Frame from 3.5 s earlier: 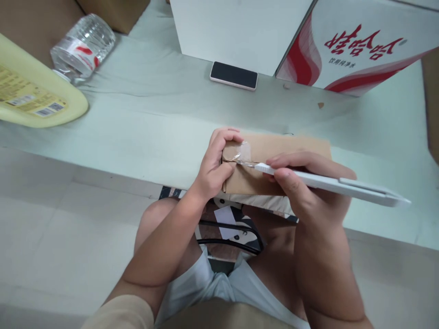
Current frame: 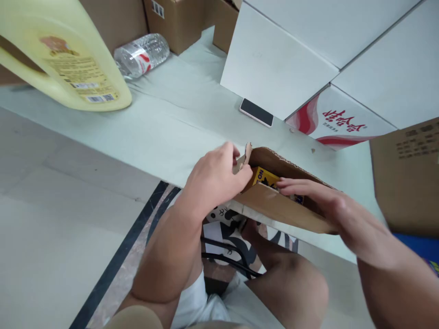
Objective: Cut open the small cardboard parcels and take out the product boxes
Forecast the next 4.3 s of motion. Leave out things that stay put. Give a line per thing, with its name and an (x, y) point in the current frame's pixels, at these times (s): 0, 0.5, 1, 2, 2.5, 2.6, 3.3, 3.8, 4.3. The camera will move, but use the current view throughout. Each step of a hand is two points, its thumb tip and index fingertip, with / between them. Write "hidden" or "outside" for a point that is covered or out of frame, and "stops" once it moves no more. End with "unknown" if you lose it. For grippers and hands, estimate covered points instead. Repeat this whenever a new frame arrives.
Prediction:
brown cardboard parcel, taped near one end: (285, 190) (277, 186) (272, 180) (269, 180) (266, 176) (260, 170) (224, 119) (226, 116) (226, 116)
yellow product box: (269, 180) (263, 164) (271, 169) (290, 181) (289, 179) (289, 179) (288, 177) (287, 176) (290, 162)
left hand: (247, 165)/(239, 167) (237, 155)/(218, 166) (231, 151)/(210, 158) (235, 152)/(216, 159) (237, 151)/(221, 161) (231, 144)/(216, 157) (186, 114)/(178, 143) (280, 184)/(277, 162) unknown
right hand: (332, 202)/(289, 197) (257, 182)/(245, 190) (259, 180)/(243, 181) (305, 193)/(271, 185) unknown

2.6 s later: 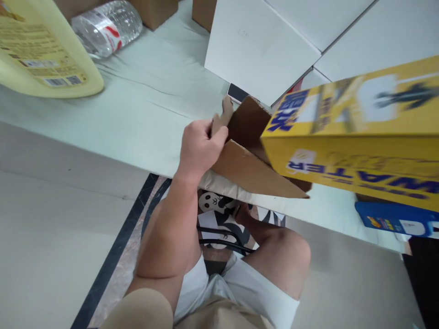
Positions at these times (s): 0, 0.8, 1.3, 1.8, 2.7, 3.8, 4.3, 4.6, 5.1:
brown cardboard parcel, taped near one end: (250, 155) (213, 105) (215, 102) (215, 102) (215, 102) (215, 102) (215, 102) (215, 102) (192, 116)
yellow product box: (282, 164) (286, 163) (287, 162) (296, 151) outside (337, 150) (340, 142) (342, 136) (346, 122)
left hand: (222, 130)/(208, 143) (173, 97)/(167, 131) (269, 167)/(266, 148) unknown

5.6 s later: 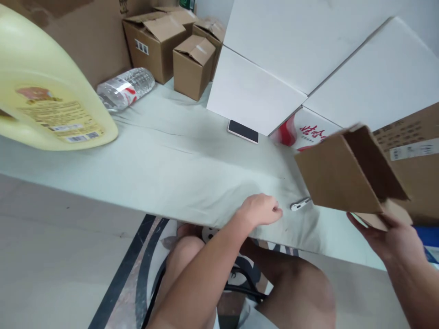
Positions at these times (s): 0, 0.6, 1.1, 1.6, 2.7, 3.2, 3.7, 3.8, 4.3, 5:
brown cardboard parcel, taped near one end: (350, 174) (355, 170) (348, 155) stops
white utility knife: (302, 204) (302, 204) (302, 204) (302, 204) (302, 204) (302, 204) (297, 199) (306, 205) (401, 245) (375, 229)
brown cardboard parcel, taped across the middle: (193, 66) (193, 66) (193, 66) (193, 66) (181, 85) (236, 170) (273, 192) (278, 197) (291, 207) (305, 214)
left hand: (276, 213)/(269, 218) (283, 209)/(278, 212) (277, 201)/(272, 207) (280, 199)/(271, 205) (217, 156)/(213, 171) (198, 155)/(193, 141) (262, 190)/(258, 169) (267, 197)/(263, 173) (280, 204)/(269, 185) (294, 216)/(283, 197)
right hand: (370, 210)/(376, 200) (385, 182)/(371, 182) (358, 163)/(349, 164) (290, 153)/(286, 155) (181, 97)/(184, 87) (293, 204)/(292, 194) (299, 206)/(303, 197) (311, 207)/(313, 196) (401, 232)/(382, 228) (351, 216)/(341, 221)

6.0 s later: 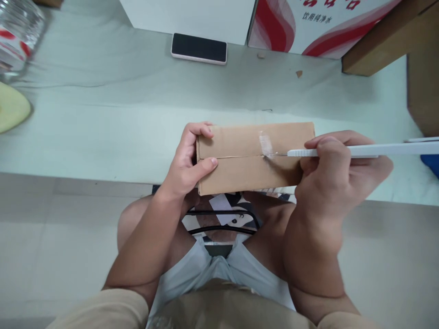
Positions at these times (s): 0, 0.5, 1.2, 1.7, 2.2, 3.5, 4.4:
white utility knife: (360, 151) (370, 150) (388, 160) (384, 154) (380, 147) (311, 139) (311, 139)
brown cardboard parcel, taped across the middle: (254, 158) (256, 157) (254, 158) (254, 156) (251, 156) (262, 162) (259, 162)
left hand: (219, 165)/(211, 140) (219, 165)/(208, 140) (219, 164)/(206, 140) (220, 165)/(206, 141) (219, 162)/(204, 140) (185, 137)/(219, 156) unknown
right hand: (318, 143)/(301, 152) (323, 143)/(307, 151) (340, 148)/(327, 161) (323, 140)/(308, 153) (309, 136)/(298, 157) (346, 159)/(295, 153) (297, 214)/(296, 167)

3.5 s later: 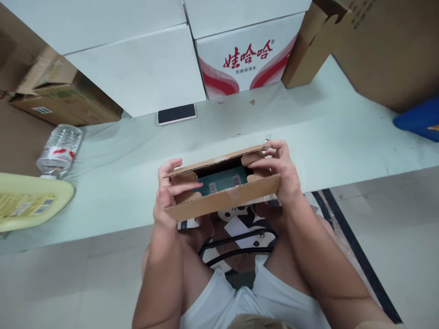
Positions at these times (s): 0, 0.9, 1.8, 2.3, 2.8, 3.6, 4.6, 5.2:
brown cardboard parcel, taped across the middle: (223, 183) (217, 187) (230, 185) (227, 188) (234, 178) (238, 122) (248, 123) (248, 123)
teal and white product box: (223, 181) (223, 181) (216, 178) (197, 174) (222, 150) (139, 153) (194, 166) (219, 174)
left hand: (160, 185)/(194, 188) (153, 204)/(159, 202) (221, 177)/(198, 170) (197, 173)/(176, 175) (211, 138)/(194, 140) (128, 180)/(173, 162) (190, 191)/(171, 171) (213, 215)/(195, 188)
right hand: (277, 163)/(250, 167) (257, 216)/(250, 179) (238, 211)/(253, 184) (237, 211)/(254, 184) (237, 196)/(256, 170) (237, 155)/(270, 127) (224, 177)/(223, 150) (214, 193)/(219, 167)

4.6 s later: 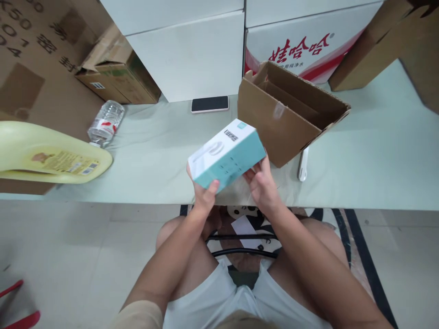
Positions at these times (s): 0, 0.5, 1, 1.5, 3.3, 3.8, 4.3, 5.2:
brown cardboard parcel, taped across the middle: (288, 111) (288, 111) (288, 111) (288, 111) (288, 111) (288, 111) (287, 122) (432, 101)
teal and white product box: (226, 155) (252, 164) (239, 48) outside (359, 77) (349, 74) stops
left hand: (219, 179)/(200, 157) (238, 207)/(222, 177) (199, 150)/(194, 113) unknown
right hand: (256, 172)/(256, 145) (242, 186)/(247, 162) (245, 175)/(264, 85) unknown

